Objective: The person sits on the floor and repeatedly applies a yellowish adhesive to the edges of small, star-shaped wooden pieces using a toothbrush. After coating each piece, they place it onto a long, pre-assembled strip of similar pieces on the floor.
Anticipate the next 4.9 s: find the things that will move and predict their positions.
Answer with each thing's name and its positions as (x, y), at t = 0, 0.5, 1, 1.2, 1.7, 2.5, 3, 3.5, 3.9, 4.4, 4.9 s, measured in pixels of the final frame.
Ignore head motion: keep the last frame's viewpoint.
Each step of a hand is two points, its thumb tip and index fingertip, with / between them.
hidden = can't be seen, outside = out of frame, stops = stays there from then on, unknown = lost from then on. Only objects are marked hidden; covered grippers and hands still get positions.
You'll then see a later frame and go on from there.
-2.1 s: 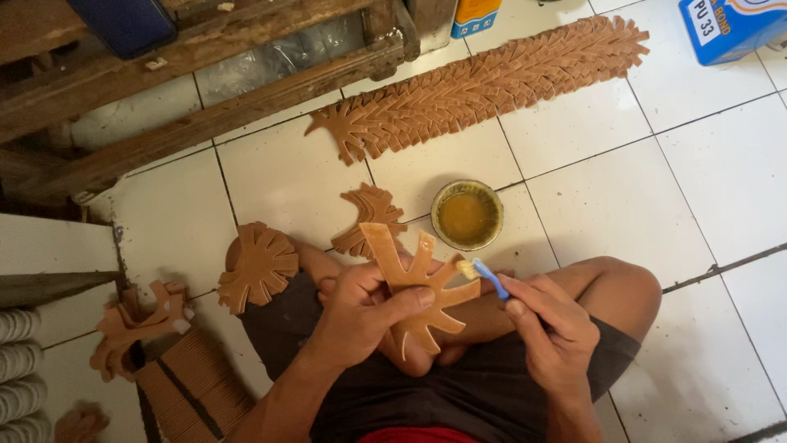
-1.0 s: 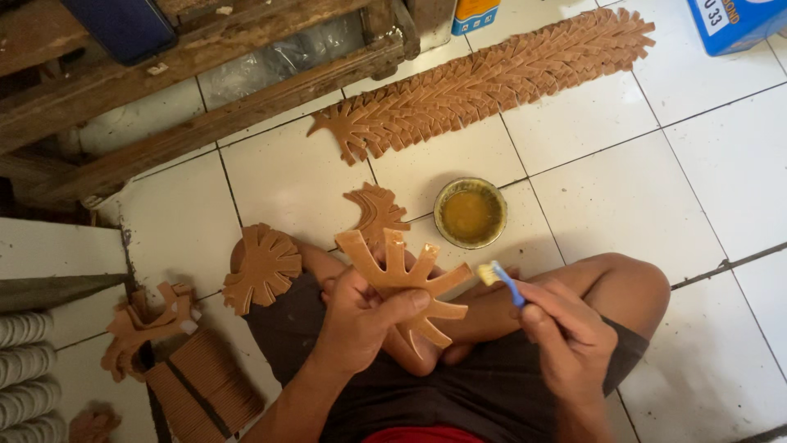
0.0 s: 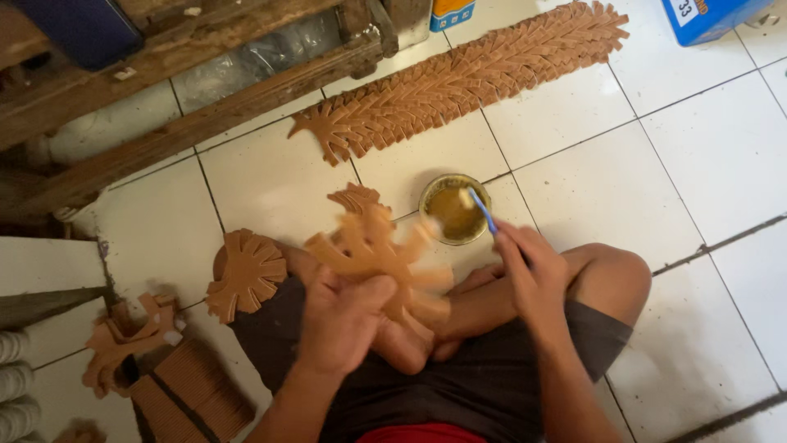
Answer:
blue toothbrush: (487, 217) (492, 220) (507, 260) (478, 260) (546, 225) (476, 266) (590, 246) (475, 261) (497, 256) (528, 223) (529, 222)
tan star-shaped cutout: (379, 263) (348, 254) (389, 255) (387, 265) (377, 260) (380, 249) (371, 240) (372, 237) (370, 230) (331, 195) (310, 148)
left hand: (379, 285)/(379, 252) (381, 276)/(376, 251) (422, 271)/(426, 252) (423, 275)/(428, 256) (401, 275)/(404, 245) (407, 260)/(409, 239) (395, 257)/(403, 233) (409, 247)/(415, 229) (405, 238)/(411, 220) (340, 205)/(347, 196) (302, 150)/(308, 157)
right hand: (502, 240)/(497, 223) (519, 236)/(513, 225) (523, 282)/(522, 261) (491, 277)/(488, 254) (552, 245)/(541, 243) (498, 283)/(494, 261) (591, 258)/(580, 241) (489, 278)/(490, 257) (508, 278)/(504, 261) (534, 230)/(527, 221) (534, 226)/(528, 220)

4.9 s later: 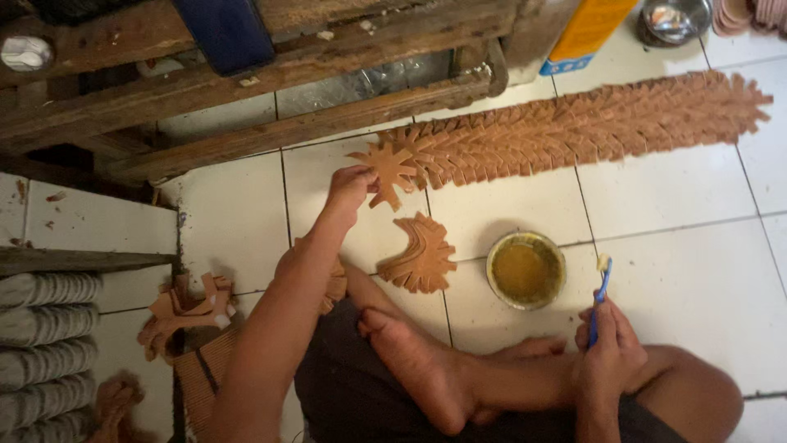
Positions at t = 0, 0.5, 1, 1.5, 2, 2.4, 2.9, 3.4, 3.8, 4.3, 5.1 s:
blue toothbrush: (599, 299) (598, 297) (594, 296) (590, 294) (585, 288) (580, 285) (531, 269) (715, 340) (572, 347) (544, 351) (584, 365)
tan star-shaped cutout: (429, 255) (429, 255) (429, 255) (429, 255) (429, 255) (429, 255) (426, 242) (435, 258) (480, 370) (468, 387) (484, 364)
left hand: (378, 166)/(382, 174) (386, 152)/(388, 165) (386, 156)/(387, 167) (386, 154)/(387, 163) (361, 195)/(364, 182) (301, 235)/(303, 221) (430, 258)/(413, 234) (436, 262)/(438, 259) (482, 338)/(470, 337) (472, 352)/(492, 327) (478, 355)/(492, 336)
right hand: (605, 306)/(599, 296) (603, 303)/(597, 296) (600, 303)/(592, 296) (598, 301)/(588, 293) (592, 297)/(587, 286) (587, 294)/(580, 282) (536, 280)/(538, 268) (718, 348)/(720, 335) (590, 374)/(595, 352) (558, 373)/(560, 349) (602, 391)/(607, 367)

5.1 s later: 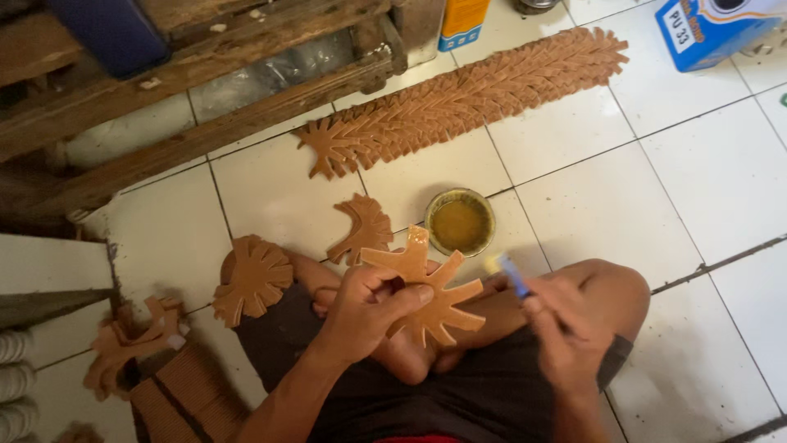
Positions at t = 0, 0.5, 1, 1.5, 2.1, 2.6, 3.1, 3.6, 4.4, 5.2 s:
blue toothbrush: (516, 281) (489, 273) (541, 279) (489, 287) (565, 265) (500, 279) (498, 256) (503, 276) (475, 270) (528, 250)
tan star-shaped cutout: (424, 290) (427, 301) (407, 286) (409, 288) (392, 277) (393, 277) (399, 280) (402, 272) (385, 259) (364, 254)
left hand: (424, 293)/(434, 275) (423, 299)/(438, 275) (424, 292)/(430, 268) (429, 291)/(438, 271) (418, 283)/(412, 257) (419, 274)/(405, 253) (425, 279)/(415, 258) (430, 266)/(424, 249) (411, 259)/(413, 237) (361, 244)/(377, 232)
right hand: (534, 298)/(534, 276) (514, 293)/(509, 273) (554, 296)/(551, 276) (508, 300)/(503, 279) (565, 277)/(561, 258) (508, 295)/(506, 274) (519, 281)/(516, 264) (478, 291)/(477, 280) (489, 290)/(484, 272) (533, 264)/(529, 247)

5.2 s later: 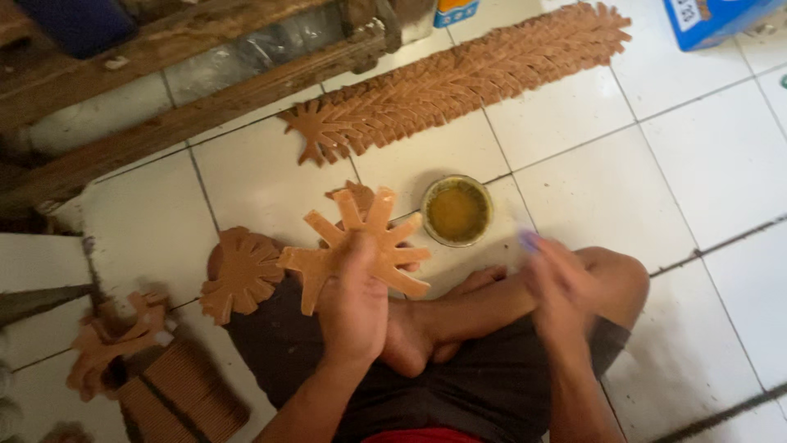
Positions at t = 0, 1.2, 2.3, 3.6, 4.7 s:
blue toothbrush: (529, 241) (488, 255) (519, 258) (512, 242) (593, 241)
tan star-shaped cutout: (360, 250) (380, 235) (372, 219) (381, 217) (314, 185)
left hand: (356, 239)/(373, 225) (403, 244)/(421, 240) (403, 236)/(407, 214) (412, 232)/(415, 211) (315, 190)/(325, 193)
right hand: (534, 256)/(530, 238) (495, 276)/(496, 255) (531, 270)/(523, 258) (515, 269)/(511, 254) (601, 245)/(588, 231)

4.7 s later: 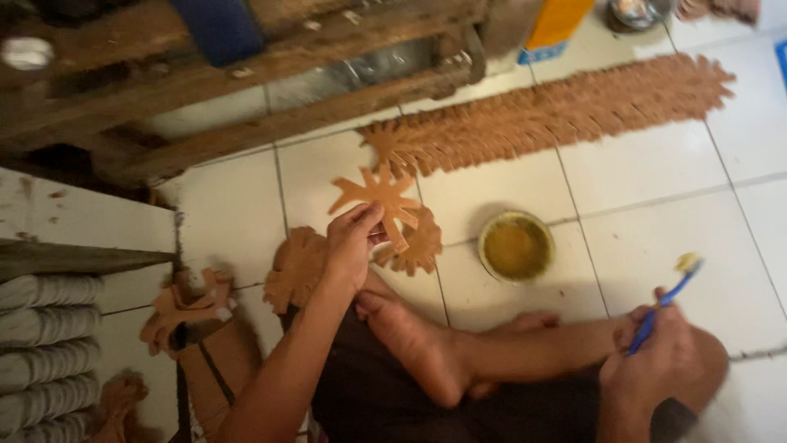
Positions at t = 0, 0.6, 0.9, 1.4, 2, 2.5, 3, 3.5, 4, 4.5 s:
blue toothbrush: (662, 304) (620, 280) (614, 277) (612, 275) (598, 269) (582, 260) (564, 259) (541, 253) (762, 299) (527, 308)
tan star-shaped cutout: (380, 198) (373, 152) (371, 154) (371, 154) (373, 147) stops
tan star-shaped cutout: (294, 271) (294, 271) (294, 271) (294, 271) (294, 271) (294, 271) (301, 266) (308, 261) (302, 268) (434, 355)
left hand: (379, 203)/(387, 207) (362, 151)/(365, 149) (360, 151)/(360, 145) (362, 152)/(361, 149) (355, 164)/(357, 153) (417, 243)/(412, 234) (343, 251)/(326, 240) (309, 269)/(288, 256) (301, 267)/(295, 258) (437, 324)/(445, 302)
right hand: (671, 310)/(657, 292) (624, 289)/(616, 281) (622, 283)/(610, 279) (616, 280)/(608, 272) (602, 274)/(598, 265) (584, 275)/(583, 260) (574, 271)/(573, 255) (555, 272)/(553, 258) (762, 320)/(742, 313) (544, 333)/(542, 306)

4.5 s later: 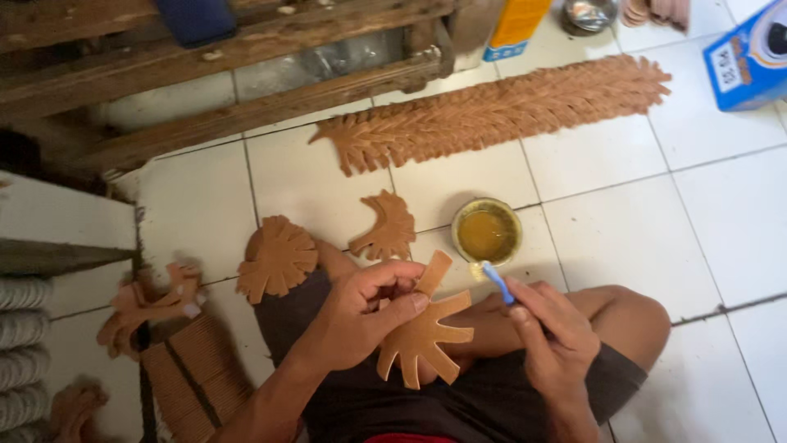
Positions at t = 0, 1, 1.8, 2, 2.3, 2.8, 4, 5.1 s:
blue toothbrush: (500, 284) (590, 272) (518, 294) (512, 277) (499, 294) (591, 286) (509, 293) (625, 279)
tan star-shaped cutout: (418, 326) (434, 315) (438, 319) (440, 322) (437, 317) (428, 315) (431, 309) (432, 280)
left hand: (417, 303)/(424, 282) (436, 306)/(433, 284) (448, 308)/(459, 285) (447, 310)/(460, 287) (440, 304)/(456, 280) (434, 301)/(446, 279) (425, 297)/(444, 279) (443, 290)/(451, 272)
right hand: (516, 306)/(513, 281) (592, 286)/(592, 264) (533, 310)/(529, 289) (528, 299)/(528, 282) (518, 318)/(514, 296) (598, 291)/(592, 275) (519, 314)/(513, 294) (631, 297)/(629, 284)

